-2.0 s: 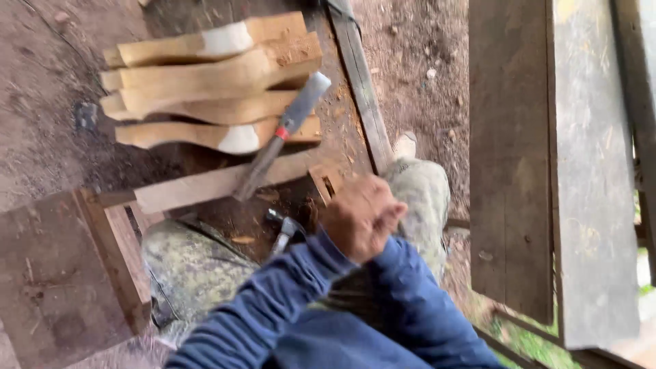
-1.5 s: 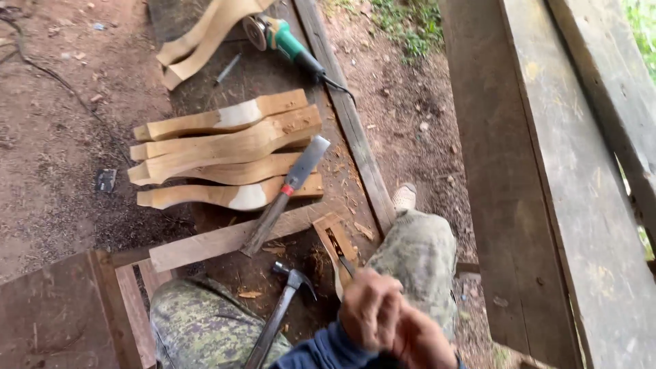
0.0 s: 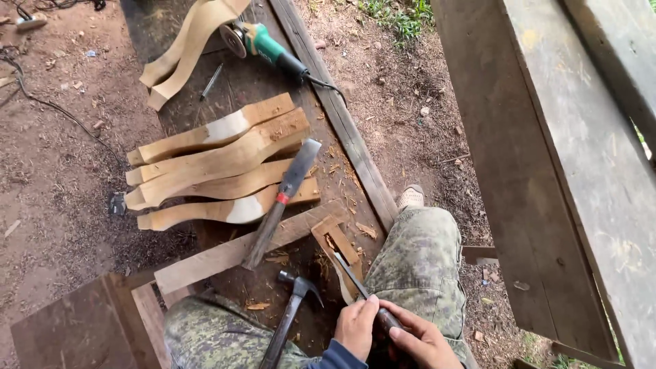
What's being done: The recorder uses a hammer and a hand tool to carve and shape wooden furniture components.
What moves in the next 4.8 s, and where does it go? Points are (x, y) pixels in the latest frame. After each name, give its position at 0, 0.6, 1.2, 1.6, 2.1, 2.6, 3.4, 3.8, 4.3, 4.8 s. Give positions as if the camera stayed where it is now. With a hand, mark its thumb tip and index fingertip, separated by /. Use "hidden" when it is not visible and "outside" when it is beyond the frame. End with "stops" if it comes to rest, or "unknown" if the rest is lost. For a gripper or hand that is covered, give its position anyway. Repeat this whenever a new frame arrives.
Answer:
narrow chisel with dark wooden handle: (369, 298) (290, 309) (297, 301) (315, 257) (330, 242) hidden hidden (350, 251) hidden hidden
curved wooden leg with mortise slots: (342, 261) (333, 245) (350, 245) stops
left hand: (372, 299)/(379, 315) (299, 310)/(309, 324) (299, 333)/(287, 295) (270, 325)/(275, 305) (304, 284)/(309, 277) (335, 253)/(333, 241) (336, 278)/(342, 267) (352, 225)/(350, 238) (350, 196)/(347, 218) (350, 198)/(349, 214)
right hand: (390, 332)/(381, 301) (321, 247)/(335, 241) (363, 237)/(365, 218) (292, 301)/(276, 268) (296, 272)/(301, 260) (300, 254)/(308, 241) (308, 275)/(315, 263) (332, 256)/(342, 223) (397, 245)/(406, 230) (395, 242)/(406, 229)

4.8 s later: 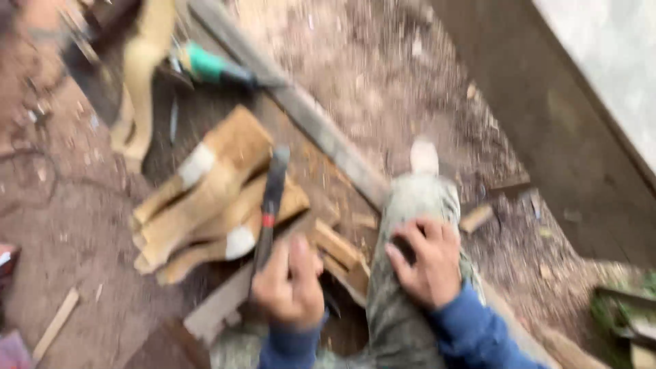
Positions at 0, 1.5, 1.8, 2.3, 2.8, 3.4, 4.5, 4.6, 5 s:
narrow chisel with dark wooden handle: hidden (259, 284) (267, 299) (273, 301) (293, 291) (292, 285) (292, 285) (291, 291) (308, 318)
left hand: (301, 225)/(311, 237) (220, 291)/(248, 296) (245, 292)/(256, 299) (283, 307)/(269, 314) (294, 299)/(283, 293) (299, 296)/(283, 287) (291, 303)/(279, 289) (290, 312)/(280, 298) (286, 329)/(277, 314)
right hand: (390, 233)/(397, 217) (401, 242)/(407, 228) (463, 256)/(463, 247) (526, 309)/(527, 279) (538, 278)/(534, 259) (546, 288)/(541, 270) (359, 236)/(372, 226) (348, 224)/(360, 215) (296, 341)/(270, 335)

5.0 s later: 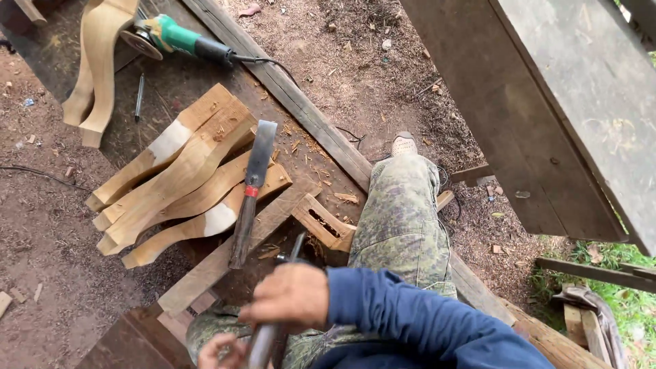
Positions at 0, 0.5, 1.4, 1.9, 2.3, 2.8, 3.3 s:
narrow chisel with dark wooden handle: (275, 318) (343, 222) (342, 227) (338, 234) (340, 248) (326, 248) (334, 259)
claw hammer: (281, 346) (286, 306) (287, 306) (287, 309) (261, 326) (291, 359) (275, 354)
left hand: (246, 338)/(235, 325) (297, 303)/(280, 288) (298, 302)/(278, 287) (295, 308)/(278, 290) (278, 329)/(261, 287) (329, 340)/(332, 299) (325, 331)/(327, 292)
right hand: (270, 330)/(244, 323) (322, 236)/(334, 231) (320, 245)/(336, 239) (317, 250)/(332, 245) (315, 260)/(329, 255) (318, 267)/(331, 260) (321, 273)/(338, 267)

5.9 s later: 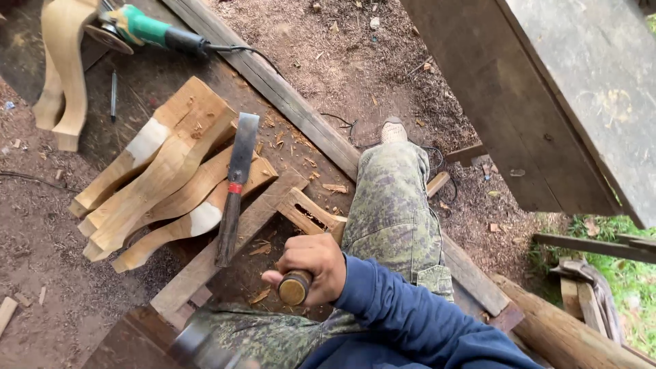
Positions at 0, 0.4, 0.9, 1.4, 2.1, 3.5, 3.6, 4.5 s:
narrow chisel with dark wooden handle: (297, 277) (313, 250) (302, 250) (323, 254) (329, 254) (339, 242) (342, 239) (337, 246)
claw hammer: (205, 351) (281, 334) outside outside (266, 368) (296, 313) stops
left hand: (285, 349)/(273, 316) (307, 336)/(300, 287) outside/(280, 361) (314, 364)/(304, 325) (315, 357)/(311, 314) (305, 318)/(294, 287) stops
right hand: (268, 282)/(288, 277) (305, 280)/(313, 267) (299, 274)/(310, 266) (306, 267)/(320, 262) (302, 270)/(323, 264) (315, 258)/(332, 252) (315, 257)/(334, 249) (305, 260)/(327, 254)

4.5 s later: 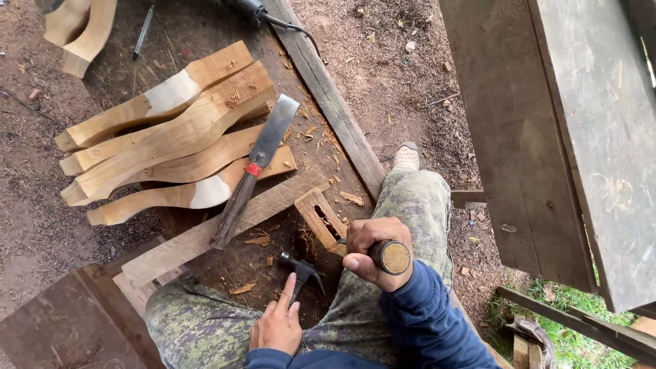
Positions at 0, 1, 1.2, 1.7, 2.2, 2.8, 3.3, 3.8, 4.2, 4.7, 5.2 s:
narrow chisel with dark wooden handle: (379, 252) (355, 260) (356, 224) (346, 254) (391, 258) (369, 253) (393, 233) (388, 242) (375, 255) (358, 291) (359, 262)
claw hammer: (288, 303) (299, 346) (308, 343) (306, 347) (281, 310) (293, 295) (298, 301) (301, 300) (301, 299) (291, 310) (318, 325)
left hand: (294, 306)/(289, 273) (348, 346)/(356, 293) (346, 344)/(357, 284) (331, 342)/(337, 288) (292, 310)/(283, 284) (303, 301)/(293, 268) (308, 304)/(298, 271) (310, 306)/(299, 271) (311, 304)/(298, 269) (300, 313)/(288, 279) unknown
right hand: (344, 259)/(364, 257) (336, 249)/(338, 254) (331, 253)/(334, 234) (329, 245)/(341, 242) (343, 278)/(350, 261) (348, 247)/(361, 236) (384, 239)/(387, 235) (376, 253)/(382, 251) (358, 268)/(368, 261) (333, 298)/(345, 292) (336, 256)/(349, 254)

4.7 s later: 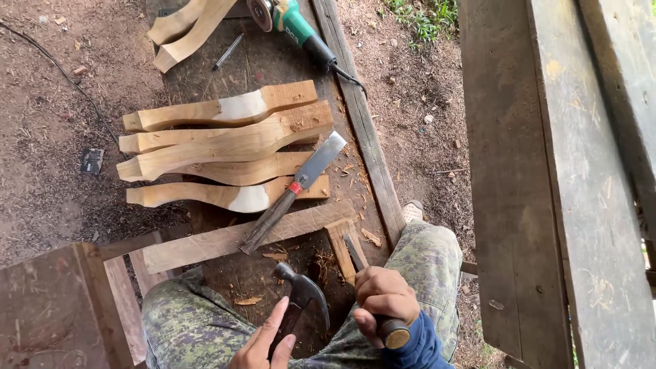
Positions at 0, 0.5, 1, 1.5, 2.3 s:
narrow chisel with dark wooden handle: (379, 305) (383, 280) (383, 284) (375, 267) (373, 261)
claw hammer: (282, 332) (317, 345) (374, 366) outside (331, 331)
right hand: (357, 308)/(366, 306) (364, 271)/(372, 273) (358, 257)/(363, 261) (357, 261)/(363, 262) (356, 246)/(364, 250)

